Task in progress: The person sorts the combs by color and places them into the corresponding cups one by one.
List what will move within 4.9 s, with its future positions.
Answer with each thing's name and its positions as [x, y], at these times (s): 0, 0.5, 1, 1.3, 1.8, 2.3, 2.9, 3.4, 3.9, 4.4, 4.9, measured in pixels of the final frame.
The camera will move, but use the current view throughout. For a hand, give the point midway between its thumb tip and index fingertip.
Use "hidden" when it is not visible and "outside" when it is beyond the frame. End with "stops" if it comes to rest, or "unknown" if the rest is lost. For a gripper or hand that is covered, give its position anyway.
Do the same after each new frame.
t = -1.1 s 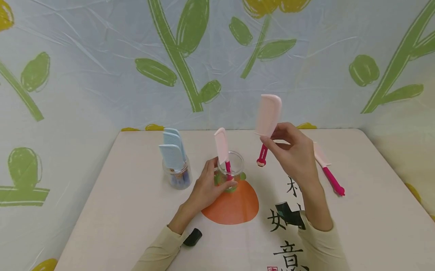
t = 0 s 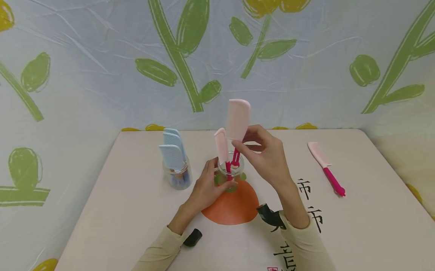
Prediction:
pink comb with magenta handle: [237, 133] [231, 140] [227, 147] [227, 150] [223, 161] [229, 159] [235, 157] stops
right hand: [245, 139] [239, 145] [234, 150] [232, 154] [229, 162] [235, 161] [248, 155] [258, 157] [270, 155] [283, 152] [300, 151]

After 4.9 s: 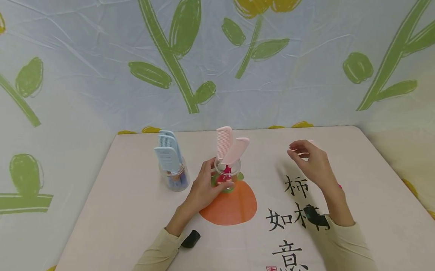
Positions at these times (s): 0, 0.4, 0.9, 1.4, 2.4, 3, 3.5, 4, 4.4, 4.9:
pink comb with magenta handle: [317, 166] [317, 166] [317, 166] [317, 166] [317, 161] [315, 163] [316, 159] [314, 157] [311, 158] [308, 161]
right hand: [296, 150] [305, 150] [315, 152] [320, 156] [326, 164] [328, 165] [328, 159] [325, 158] [321, 158] [318, 156]

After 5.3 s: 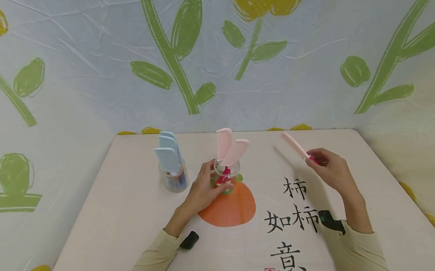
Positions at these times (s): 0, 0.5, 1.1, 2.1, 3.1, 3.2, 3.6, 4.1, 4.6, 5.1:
pink comb with magenta handle: [305, 155] [302, 151] [298, 149] [285, 148] [278, 145] [278, 145] [274, 141] [267, 136] [252, 139] [239, 146]
right hand: [315, 158] [312, 155] [309, 152] [295, 154] [287, 154] [286, 153] [280, 149] [271, 145] [258, 147] [247, 152]

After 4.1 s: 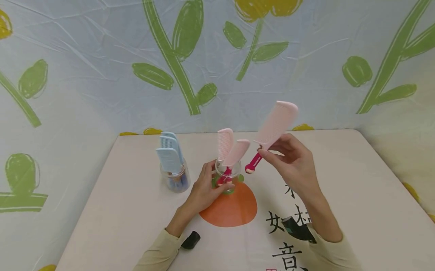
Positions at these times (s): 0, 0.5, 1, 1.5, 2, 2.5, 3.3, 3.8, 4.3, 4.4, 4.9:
pink comb with magenta handle: [268, 137] [253, 140] [240, 147] [229, 152] [226, 161] [224, 162] [224, 161] [225, 159] [223, 163] stops
right hand: [272, 146] [259, 148] [248, 153] [240, 156] [236, 161] [234, 164] [233, 163] [235, 160] [232, 165] stops

